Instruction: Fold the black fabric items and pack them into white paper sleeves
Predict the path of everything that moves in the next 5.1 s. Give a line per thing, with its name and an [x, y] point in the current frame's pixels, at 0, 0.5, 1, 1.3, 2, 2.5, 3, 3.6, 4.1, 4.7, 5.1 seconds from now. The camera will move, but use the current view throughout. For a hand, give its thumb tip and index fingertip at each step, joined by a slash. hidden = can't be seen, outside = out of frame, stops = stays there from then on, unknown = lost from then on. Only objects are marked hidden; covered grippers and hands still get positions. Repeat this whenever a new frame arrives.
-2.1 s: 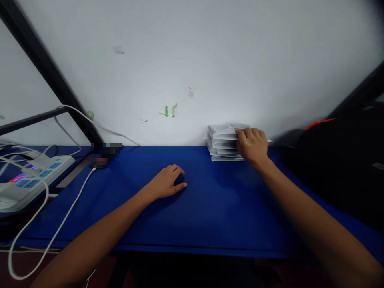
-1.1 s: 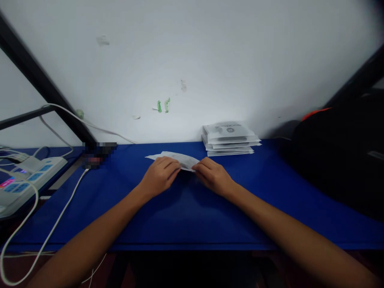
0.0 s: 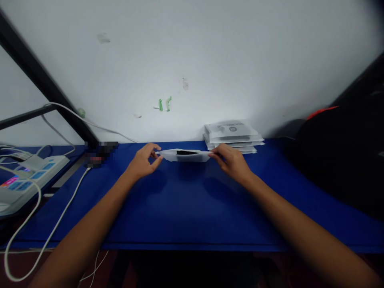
white translucent sleeve: [185, 156] [185, 156] [186, 159] [187, 158] [188, 149] stops
black fabric garment: [186, 152] [187, 167] [189, 174] [189, 175] [189, 184] [196, 186] [193, 180] [189, 171] [186, 169] [184, 171] [183, 174]
left hand: [162, 156]/[162, 151] [171, 163]/[170, 163] [182, 170]/[180, 170] [177, 172]/[187, 166] [179, 160]/[181, 155] [202, 207]/[199, 164] [194, 194]/[192, 166] [165, 174]/[177, 157] [155, 160]/[153, 144] [156, 182]/[164, 163] [156, 166]/[160, 161]
right hand: [211, 155]/[210, 157] [213, 166]/[198, 164] [192, 180]/[188, 167] [199, 177]/[191, 173] [207, 179]/[190, 181] [197, 188]/[196, 177] [198, 196]/[189, 165] [210, 175]/[204, 168] [215, 169]/[205, 165] [211, 180]/[204, 166] [212, 183]/[205, 166]

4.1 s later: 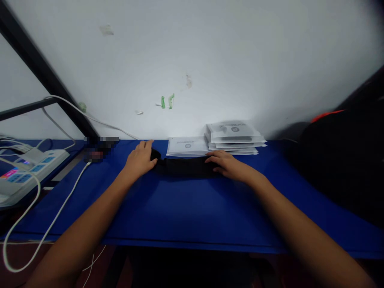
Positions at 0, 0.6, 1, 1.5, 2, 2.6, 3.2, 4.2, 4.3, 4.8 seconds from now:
white translucent sleeve: [234, 129] [234, 129] [234, 129] [234, 129] [234, 129] [234, 129] [234, 129] [230, 127] [231, 127] [183, 159]
black fabric garment: [185, 167] [185, 170] [183, 172] [187, 171] [187, 177] [187, 176] [187, 176] [188, 198] stops
left hand: [155, 158]/[153, 142] [156, 180]/[164, 161] [155, 163]/[160, 159] [173, 180]/[181, 172] [166, 157]/[167, 149] [170, 177]/[171, 173] [168, 181]/[165, 180] [190, 196]/[191, 174] [192, 199]/[192, 175] [204, 227]/[196, 177]
right hand: [215, 168]/[205, 164] [210, 179]/[204, 165] [212, 183]/[205, 165] [211, 173]/[204, 166] [213, 156]/[209, 148] [210, 176]/[209, 178] [211, 177]/[210, 177] [238, 137]/[233, 131] [238, 134]/[235, 130] [194, 164]/[189, 160]

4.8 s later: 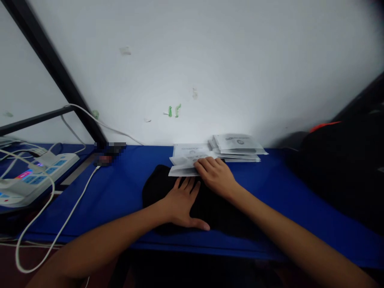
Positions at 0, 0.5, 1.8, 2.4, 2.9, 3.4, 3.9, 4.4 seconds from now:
white translucent sleeve: [191, 165] [195, 164] [200, 161] [195, 160] [196, 161] [193, 153] stops
black fabric garment: hidden hidden [199, 154] [193, 173] [195, 179] [203, 186] [202, 178] [199, 187]
left hand: [211, 232]/[202, 183] [197, 182]/[196, 176] [170, 154]/[169, 151] [182, 166]/[179, 169] [181, 176]/[192, 163] [178, 154]/[183, 149] [203, 183]/[204, 158] [182, 209]/[186, 173]
right hand: [201, 170]/[196, 166] [215, 171]/[214, 174] [228, 161]/[226, 163] [208, 184]/[195, 178] [201, 177]/[194, 172] [213, 190]/[200, 182] [212, 183]/[195, 176] [239, 188]/[219, 185]

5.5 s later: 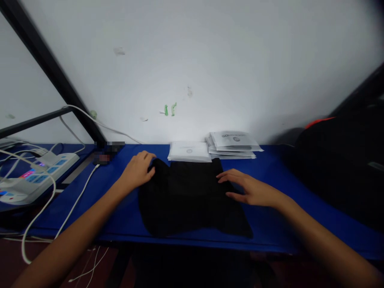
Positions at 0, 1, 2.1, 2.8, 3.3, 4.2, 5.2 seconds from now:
white translucent sleeve: [235, 139] [235, 139] [233, 140] [201, 172] [194, 175] [196, 171] [191, 171]
black fabric garment: [187, 179] [192, 186] [192, 212] stops
black fabric garment: hidden hidden hidden hidden hidden [195, 168] [189, 188]
left hand: [154, 167]/[156, 159] [169, 184]/[164, 179] [178, 209]/[176, 189] [180, 205]/[172, 171] [173, 183]/[173, 184] [157, 165]/[161, 165] [183, 182]/[183, 180]
right hand: [228, 194]/[219, 184] [209, 187]/[212, 182] [236, 155]/[231, 146] [203, 175]/[195, 168] [221, 184]/[215, 182] [236, 175]/[229, 174] [192, 188]/[181, 179]

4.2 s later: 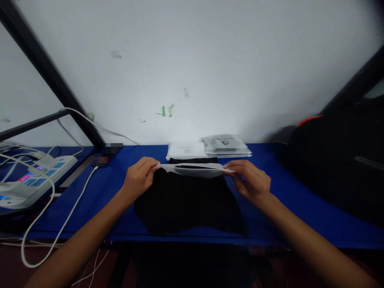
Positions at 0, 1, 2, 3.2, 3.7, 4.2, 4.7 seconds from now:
white translucent sleeve: [194, 170] [189, 170] [187, 148] stops
black fabric garment: [193, 166] [187, 187] [204, 193] [192, 182] [185, 181] [187, 182] [192, 183]
left hand: [156, 165]/[159, 165] [181, 181]/[181, 179] [180, 156]/[182, 152] [167, 194]/[170, 174] [149, 175]/[152, 167] [159, 167]/[160, 154] [175, 192]/[177, 190]
right hand: [232, 172]/[225, 172] [190, 187]/[180, 178] [212, 202]/[200, 198] [234, 187]/[222, 186] [241, 187]/[227, 190] [229, 201]/[219, 188] [227, 187]/[216, 183]

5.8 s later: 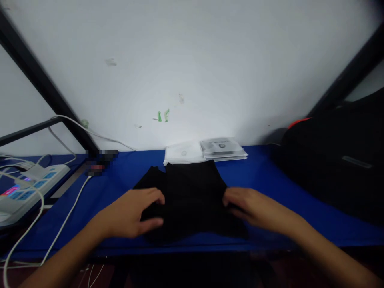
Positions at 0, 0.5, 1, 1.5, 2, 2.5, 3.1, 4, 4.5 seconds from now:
white translucent sleeve: [184, 153] [184, 153] [184, 153] [175, 150] [184, 153] stops
white translucent sleeve: [222, 146] [218, 146] [214, 146] [203, 152] [195, 176] [192, 176] [179, 181] [189, 178] [190, 177]
left hand: [160, 220]/[162, 207] [172, 210]/[168, 184] [171, 211]/[169, 182] [163, 165]/[158, 158] [170, 157]/[169, 158] [175, 184]/[181, 179] [192, 196]/[194, 193] [172, 188]/[171, 189] [178, 186]/[177, 190]
right hand: [229, 209]/[225, 211] [230, 157]/[221, 148] [223, 148]/[218, 145] [221, 156]/[211, 151] [206, 180]/[198, 174] [215, 183]/[209, 184] [202, 192]/[194, 195] [219, 193]/[213, 192] [187, 193]/[178, 185]

